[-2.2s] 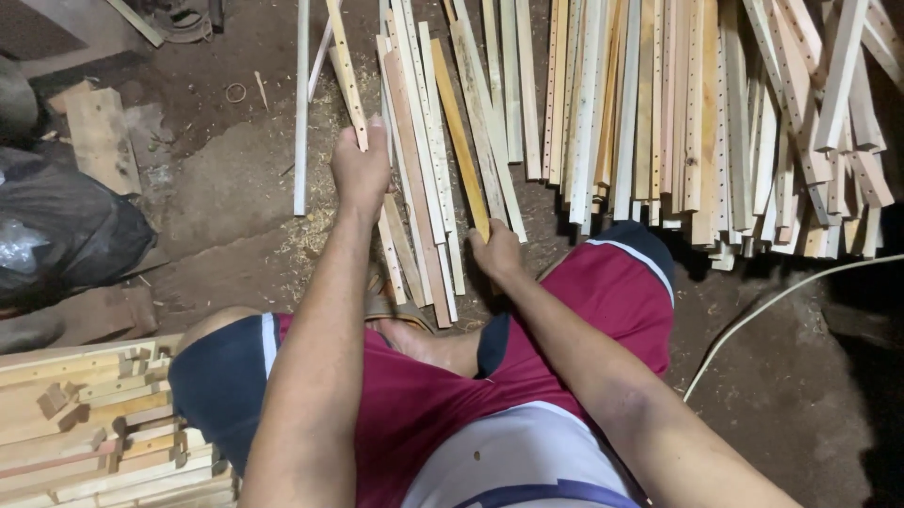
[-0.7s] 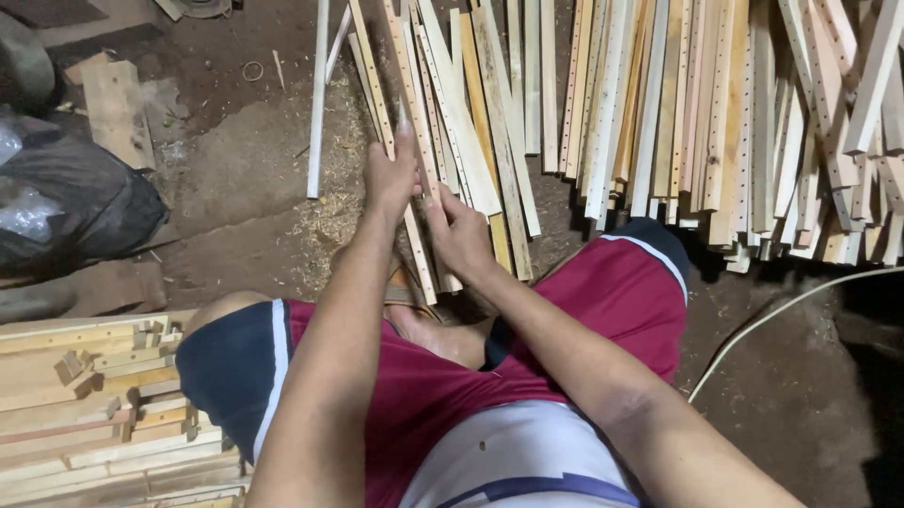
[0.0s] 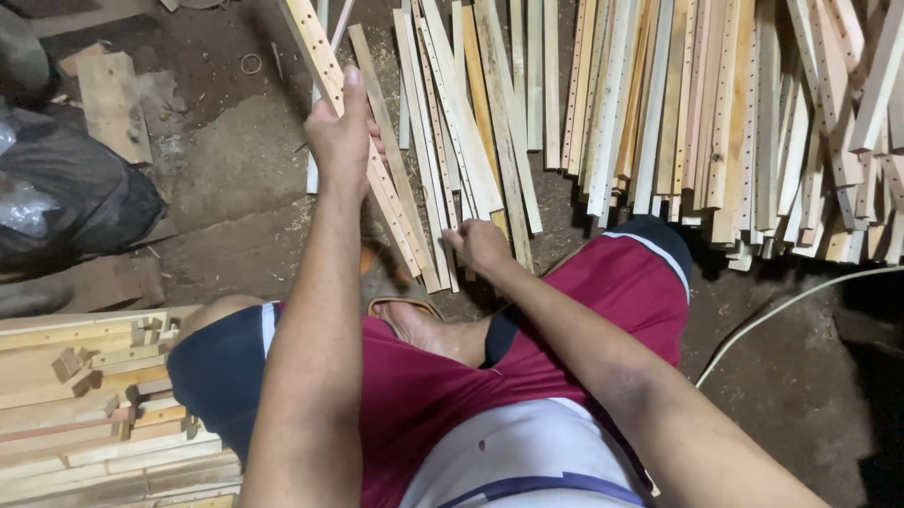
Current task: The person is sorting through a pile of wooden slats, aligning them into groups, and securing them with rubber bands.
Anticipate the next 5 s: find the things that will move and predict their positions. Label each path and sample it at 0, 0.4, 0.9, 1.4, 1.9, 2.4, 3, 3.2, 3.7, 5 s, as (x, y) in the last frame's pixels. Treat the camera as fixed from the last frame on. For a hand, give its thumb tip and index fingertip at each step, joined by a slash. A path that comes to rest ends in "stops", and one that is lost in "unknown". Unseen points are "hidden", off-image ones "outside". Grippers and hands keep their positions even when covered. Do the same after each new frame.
bundle of drilled wooden slats: (353, 134) (351, 136) (368, 138) (328, 147) (340, 148) (340, 140) (339, 144) (343, 144) (331, 139) (387, 133)
left hand: (355, 76)/(343, 94) (359, 99)/(361, 128) (393, 117)/(380, 132) (346, 100)/(327, 101) (356, 114)/(308, 113) (357, 116)/(347, 127) (360, 125)/(350, 134) (362, 129)/(352, 136) (355, 130)/(345, 139) (400, 142)/(378, 136)
right hand: (439, 236)/(459, 253) (464, 214)/(462, 209) (407, 251)/(405, 230) (433, 260)/(441, 263) (458, 249)/(459, 245) (432, 256)/(445, 250) (459, 242)/(469, 238) (463, 250)/(470, 249) (473, 237)/(483, 239) (458, 221)/(475, 203)

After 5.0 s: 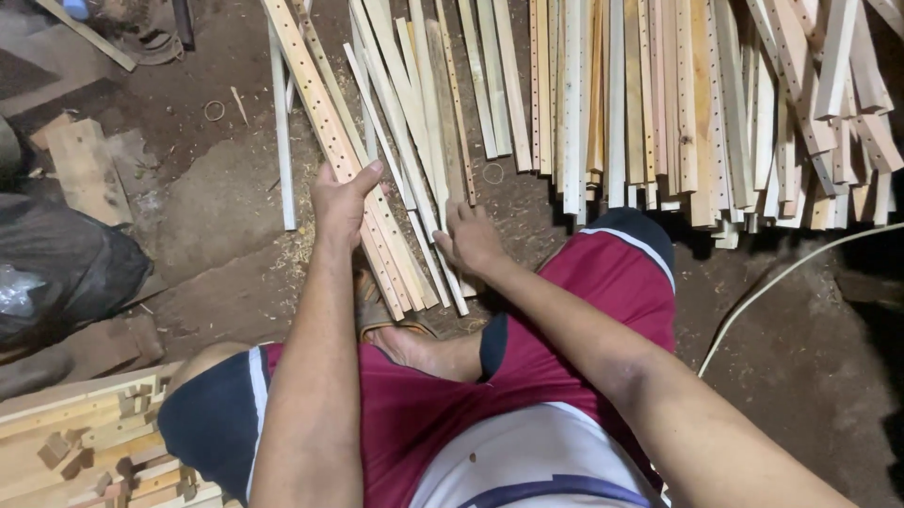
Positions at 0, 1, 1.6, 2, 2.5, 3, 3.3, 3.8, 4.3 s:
bundle of drilled wooden slats: (347, 162) (375, 148) (384, 139) (384, 177) (372, 139) (347, 137) (350, 134) (333, 125) (315, 157)
left hand: (362, 169)/(340, 166) (392, 170)/(372, 159) (405, 181)/(386, 167) (393, 183)/(380, 179) (392, 160)/(370, 149) (385, 164)/(356, 152) (370, 152)/(361, 150) (380, 145)/(363, 139) (268, 116)/(314, 94)
right hand: (433, 237)/(449, 216) (471, 200)/(471, 205) (532, 149)/(534, 150) (520, 155)/(526, 149) (449, 247)/(443, 216) (429, 300)/(436, 239) (427, 312)/(425, 223) (414, 362)/(418, 307) (463, 358)/(459, 324)

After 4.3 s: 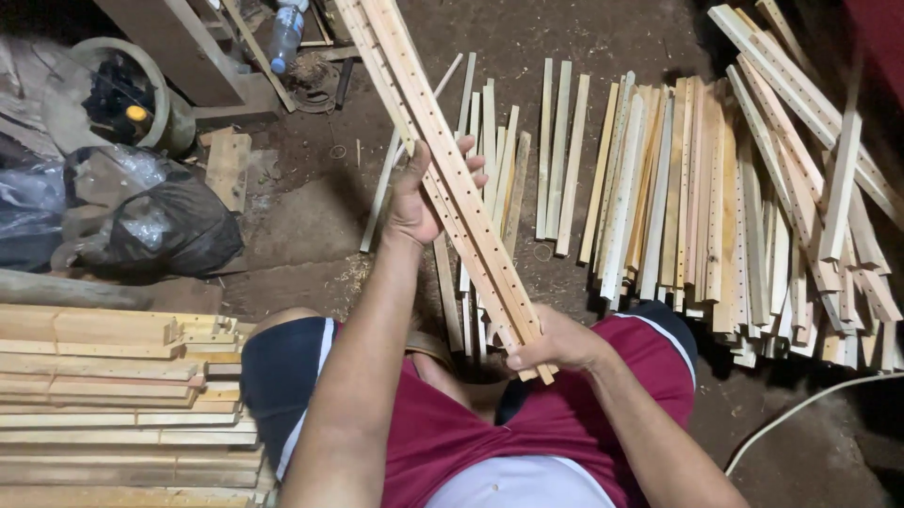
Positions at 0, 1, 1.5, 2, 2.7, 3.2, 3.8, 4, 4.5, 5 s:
bundle of drilled wooden slats: (444, 176) (398, 171) (410, 176) (419, 175) (417, 181) (413, 191) (384, 191) (387, 189) (400, 162) (460, 189)
rubber band: hidden hidden hidden hidden hidden hidden hidden hidden (546, 249) (552, 230)
left hand: (426, 142)/(452, 140) (414, 149)/(429, 155) (421, 160)/(436, 166) (437, 165)/(445, 169) (424, 166)/(428, 185) (433, 174)/(431, 183) (381, 123)/(378, 133) (378, 102)/(382, 114) (436, 156)/(430, 152) (489, 205)/(480, 195)
right hand: (504, 365)/(505, 338) (545, 273)/(515, 275) (479, 354)/(475, 292) (473, 319)/(486, 280) (499, 296)/(505, 277) (487, 313)/(496, 289) (501, 321)/(497, 299) (547, 287)/(490, 293) (541, 246)/(544, 239) (548, 228)/(547, 231)

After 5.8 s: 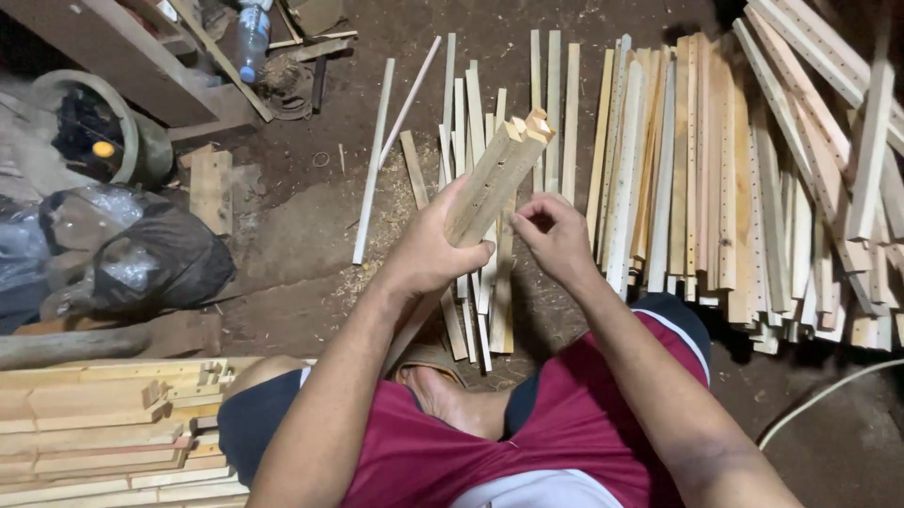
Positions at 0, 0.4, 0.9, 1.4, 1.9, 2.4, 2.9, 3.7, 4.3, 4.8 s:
bundle of drilled wooden slats: (463, 226) (469, 246) (492, 255) (368, 215) (380, 252) (449, 209) (501, 225) (496, 236) (252, 327) outside
rubber band: (520, 216) (508, 238) (559, 201) (294, 149) (271, 255) hidden hidden hidden hidden hidden
rubber band: hidden hidden hidden hidden hidden (530, 299) (546, 222) (559, 200) hidden hidden
left hand: (495, 257)/(478, 179) (508, 268)/(496, 256) (515, 288)/(520, 248) (350, 144)/(361, 166) (473, 250)/(493, 234) (477, 235)/(466, 195) (530, 272)/(506, 176) (523, 267)/(513, 233) (52, 297)/(148, 243) outside
right hand: (512, 218)/(518, 217) (506, 237)/(504, 246) (588, 201)/(555, 191) (485, 356)/(481, 313) (521, 259)/(546, 196) (527, 318)/(532, 312) (536, 212)/(540, 210) (607, 223)/(584, 204) (408, 372)/(402, 347) outside

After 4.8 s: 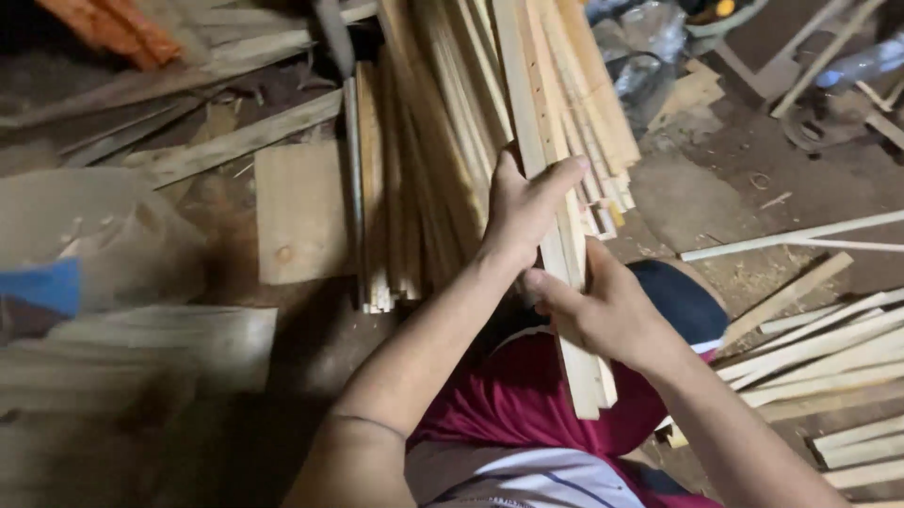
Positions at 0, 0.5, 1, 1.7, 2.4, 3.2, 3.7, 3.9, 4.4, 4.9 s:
bundle of drilled wooden slats: (554, 198) (469, 115) (461, 96) hidden hidden hidden hidden hidden hidden hidden
bundle of orange-toned drilled slats: hidden hidden hidden hidden hidden hidden hidden hidden outside (870, 418)
weathered wooden slat: (828, 442) (828, 442) (828, 442) (828, 442) (828, 442) (898, 448) (879, 377) (862, 370) (789, 356) (834, 376)
left hand: (580, 159)/(537, 144) (492, 116)/(435, 102) (481, 125)/(445, 96) outside outside outside/(878, 378) (843, 404)/(805, 387) (818, 401)/(781, 378) (740, 387)/(722, 364) (877, 447)/(848, 458)
right hand: (518, 274)/(542, 273) (499, 192)/(507, 195) (505, 208)/(510, 197) (890, 373)/outside (780, 462)/(779, 464) (797, 465)/(772, 450) outside outside outside (812, 503)/(803, 498)

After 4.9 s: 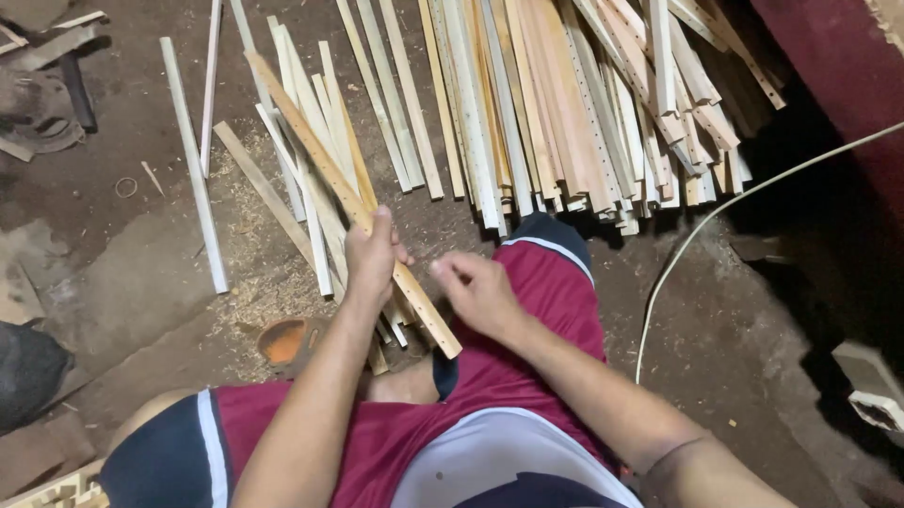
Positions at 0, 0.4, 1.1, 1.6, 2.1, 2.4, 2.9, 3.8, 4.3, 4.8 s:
bundle of orange-toned drilled slats: (353, 207) (332, 188) (351, 192) (316, 196) (245, 219) (210, 237) (245, 222) (223, 241) (242, 244) (216, 251)
pale yellow wooden slat: (441, 99) (441, 99) (441, 99) (441, 99) (441, 99) (427, 87) (395, 106) (247, 233) hidden hidden
left hand: (379, 207)/(395, 225) (357, 204)/(368, 220) (352, 200)/(376, 208) (316, 194)/(348, 219) (260, 193)/(283, 219) (258, 223)/(267, 251) (292, 218)/(294, 238) (268, 240)/(269, 248) (276, 240)/(268, 254) (246, 243)/(247, 257)
right hand: (434, 270)/(432, 272) (585, 169)/(601, 169) (533, 222)/(521, 226) (385, 325)/(381, 312) (440, 205)/(447, 202) (457, 194)/(459, 194) (423, 196)/(425, 195) (371, 347)/(361, 323) (365, 368)/(366, 357) (536, 172)/(548, 171)

